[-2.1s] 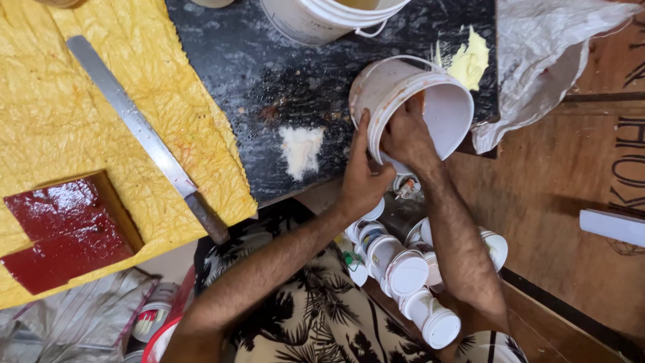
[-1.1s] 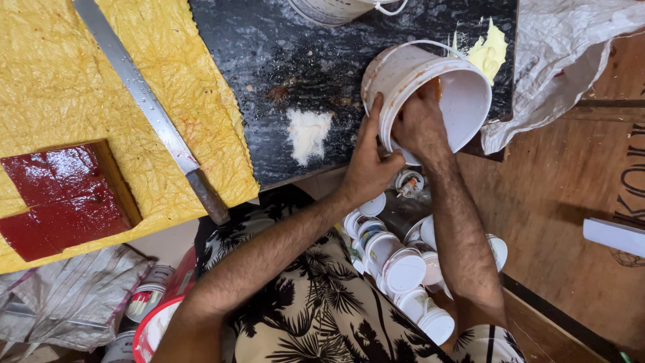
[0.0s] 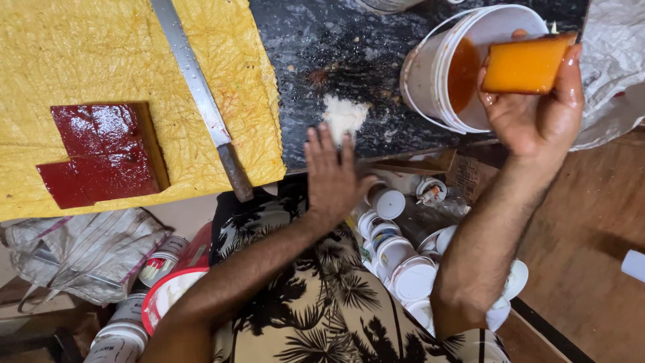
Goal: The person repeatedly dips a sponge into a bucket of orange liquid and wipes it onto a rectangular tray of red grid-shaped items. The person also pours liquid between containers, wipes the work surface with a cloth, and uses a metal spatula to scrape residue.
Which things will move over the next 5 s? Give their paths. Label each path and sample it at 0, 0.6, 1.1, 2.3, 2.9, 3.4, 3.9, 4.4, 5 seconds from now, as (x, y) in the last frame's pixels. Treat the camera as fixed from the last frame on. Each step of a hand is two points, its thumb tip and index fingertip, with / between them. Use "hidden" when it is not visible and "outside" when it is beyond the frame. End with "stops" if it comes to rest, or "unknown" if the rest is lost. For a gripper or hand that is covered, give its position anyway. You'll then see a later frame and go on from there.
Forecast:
small white plastic bucket with handle: (472, 69) (472, 69) (472, 69) (472, 69) (472, 69) (472, 69) (472, 69) (472, 69) (443, 92)
red-topped sponge cake piece: (526, 66) (494, 57) (421, 76) (330, 80) outside outside outside hidden hidden
red-topped sponge cake piece: (63, 186) (63, 186) (63, 186) (63, 186) (63, 186) (63, 186) (80, 168) (523, 102) (433, 92)
left hand: (379, 179)/(346, 130) (369, 160)/(347, 109) (288, 131)/(299, 104) (218, 211)/(233, 174) outside outside (9, 328)/(25, 279) (425, 113)/(404, 76) (403, 145)/(395, 78)
right hand: (583, 53)/(539, 41) (540, 45)/(508, 31) (399, 85)/(438, 48) (343, 75)/(372, 66) outside outside (127, 174)/(92, 137) (533, 88)/(537, 73) (410, 95)/(412, 85)

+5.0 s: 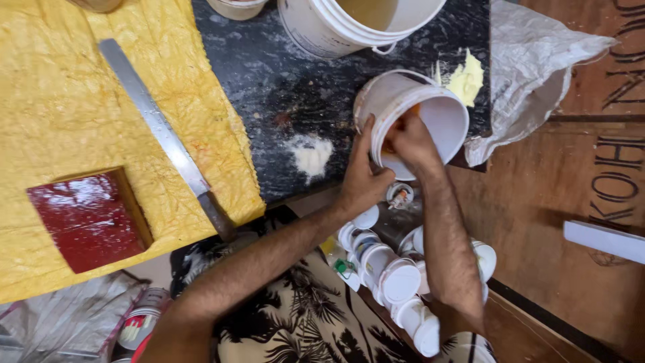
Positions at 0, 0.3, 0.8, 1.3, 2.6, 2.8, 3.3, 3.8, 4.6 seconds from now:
small white plastic bucket with handle: (411, 123) (415, 123) (416, 121) (413, 117) (402, 84) stops
red-topped sponge cake piece: (401, 121) (407, 120) (423, 112) (405, 117) (438, 88) (427, 87) (281, 142) (290, 134) (261, 138)
left hand: (384, 171)/(368, 115) (384, 169)/(371, 114) (388, 171)/(372, 115) (386, 166)/(369, 109) (256, 197)/(249, 174) (249, 201)/(244, 179) (200, 246)/(198, 216) (180, 265)/(180, 232) (81, 337)/(76, 291)
right hand: (382, 124)/(381, 114) (395, 116)/(397, 103) (379, 126)/(387, 109) (398, 119)/(390, 109) (484, 74)/(449, 65) (471, 69)/(441, 60) (273, 134)/(317, 112) (305, 122)/(321, 109) (275, 129)/(301, 103)

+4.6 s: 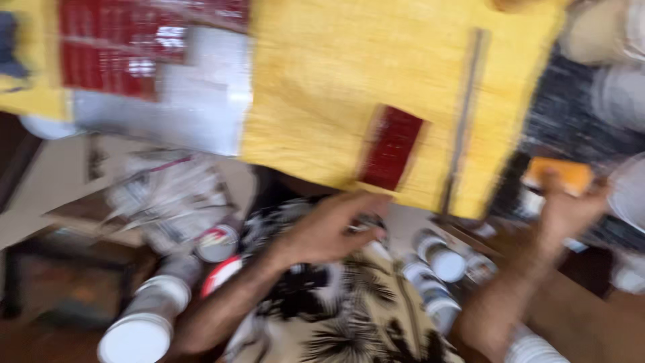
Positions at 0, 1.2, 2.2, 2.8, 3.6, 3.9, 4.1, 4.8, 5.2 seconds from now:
small white plastic bucket with handle: (629, 194) (629, 194) (608, 227) (615, 232) (629, 231) (630, 214) (637, 205) (631, 195) (631, 195)
red-topped sponge cake piece: (559, 175) (178, 94) stops
red-topped sponge cake piece: (389, 126) (387, 122) (628, 217) (628, 228) (629, 230) outside outside outside outside
left hand: (384, 234)/(389, 199) (256, 252)/(288, 218) (586, 255)/(604, 197) (584, 256)/(595, 199) (585, 255)/(604, 199) (597, 244)/(590, 187) (630, 239)/(612, 179) (421, 174)/(425, 160) (408, 175)/(412, 161)
right hand: (545, 172)/(587, 167) (371, 121)/(381, 120) (585, 221)/(622, 208) (615, 226)/(619, 213) (601, 221)/(598, 207) outside outside outside outside

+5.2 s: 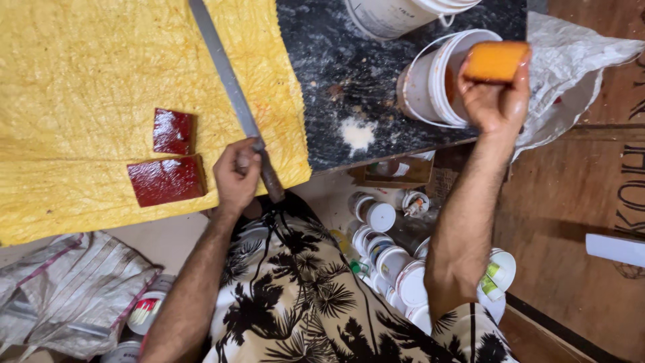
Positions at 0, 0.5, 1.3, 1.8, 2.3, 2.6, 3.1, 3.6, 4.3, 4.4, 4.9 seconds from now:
small white plastic bucket with handle: (445, 81) (445, 81) (445, 81) (445, 81) (445, 81) (445, 81) (445, 81) (445, 81) (444, 117) stops
red-topped sponge cake piece: (497, 61) (354, 96) (352, 110) (373, 102) outside outside outside hidden hidden hidden hidden
red-topped sponge cake piece: (173, 132) (173, 132) (173, 132) (173, 132) (173, 132) (173, 132) (225, 111) (525, 122) (438, 123) (430, 123) (443, 103)
left hand: (257, 153)/(253, 139) (250, 152)/(245, 135) (254, 154)/(250, 137) (226, 217)/(225, 193) outside outside (38, 300)/(38, 253) (407, 150)/(380, 110) (421, 157)/(403, 105) (420, 156)/(402, 105) (421, 149)/(401, 99)
right hand: (522, 49)/(492, 41) (343, 100)/(388, 74) (347, 111)/(395, 98) (371, 99)/(415, 89) outside outside (204, 110)/(258, 81) (525, 123)/(558, 108) (411, 122)/(418, 105) (421, 119)/(423, 104) (414, 124)/(421, 103)

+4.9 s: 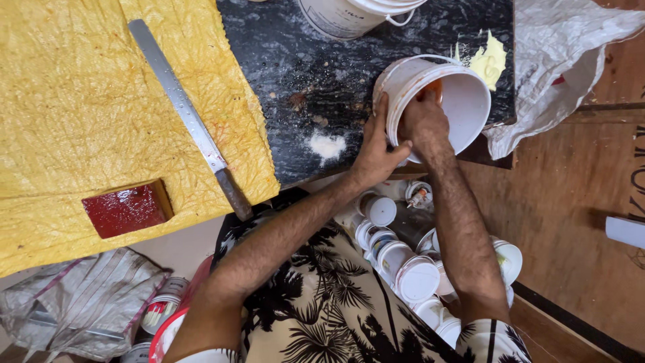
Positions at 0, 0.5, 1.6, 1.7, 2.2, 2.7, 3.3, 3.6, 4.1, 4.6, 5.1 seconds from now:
small white plastic bucket with handle: (431, 107) (432, 106) (417, 74) stops
red-topped sponge cake piece: (431, 93) (437, 96) (530, 56) (511, 62) (492, 64) (455, 63) (325, 118) (329, 118) (303, 125) (318, 121) (330, 115)
left hand: (408, 146)/(381, 93) (410, 146)/(382, 93) (362, 132)/(352, 115) (318, 140)/(317, 123) outside outside outside outside/(2, 241) outside outside outside
right hand: (401, 118)/(408, 94) (400, 122)/(406, 98) (556, 63)/(545, 21) (538, 63)/(521, 25) (545, 69)/(519, 31) (491, 58)/(467, 46) (329, 118)/(373, 106) (339, 110)/(360, 109) (299, 124)/(338, 107) (325, 120)/(346, 111) (346, 113)/(353, 112)

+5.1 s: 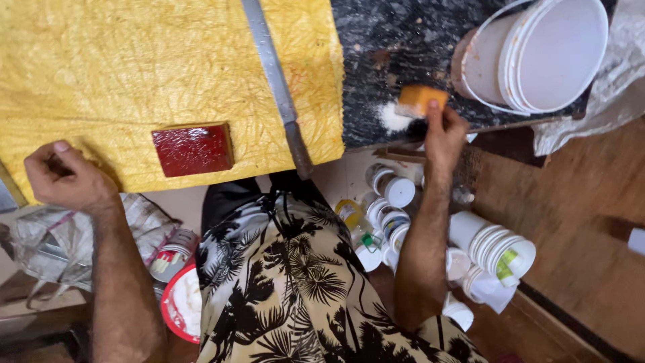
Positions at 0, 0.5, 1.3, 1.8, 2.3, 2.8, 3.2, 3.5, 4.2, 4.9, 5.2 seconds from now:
small white plastic bucket with handle: (530, 56) (530, 56) (530, 56) (530, 56) (530, 56) (498, 123) (496, 124) (496, 129) (499, 131) (499, 123) (499, 102)
red-topped sponge cake piece: (421, 102) (318, 94) outside outside hidden hidden hidden hidden hidden hidden hidden
red-topped sponge cake piece: (174, 151) (174, 151) (174, 151) (207, 145) outside (564, 132) (504, 123) (504, 125) (505, 130) (525, 122) (591, 108)
left hand: (60, 147)/(62, 149) (129, 160)/(115, 135) (4, 267)/outside (111, 272)/(109, 241) (479, 145)/(448, 97) (468, 165)/(470, 105) (471, 161)/(463, 102) (465, 170)/(462, 111) (468, 169)/(462, 113) (471, 161)/(460, 107) (487, 137)/(456, 92)
right hand: (433, 103)/(433, 104) (319, 95)/(352, 49) (14, 122)/(10, 53) (227, 154)/(195, 125) outside (453, 136)/(464, 113) (497, 115)/(487, 103) (463, 139)/(482, 111) (489, 125)/(489, 110) (525, 120)/(508, 102) (613, 106)/(576, 78)

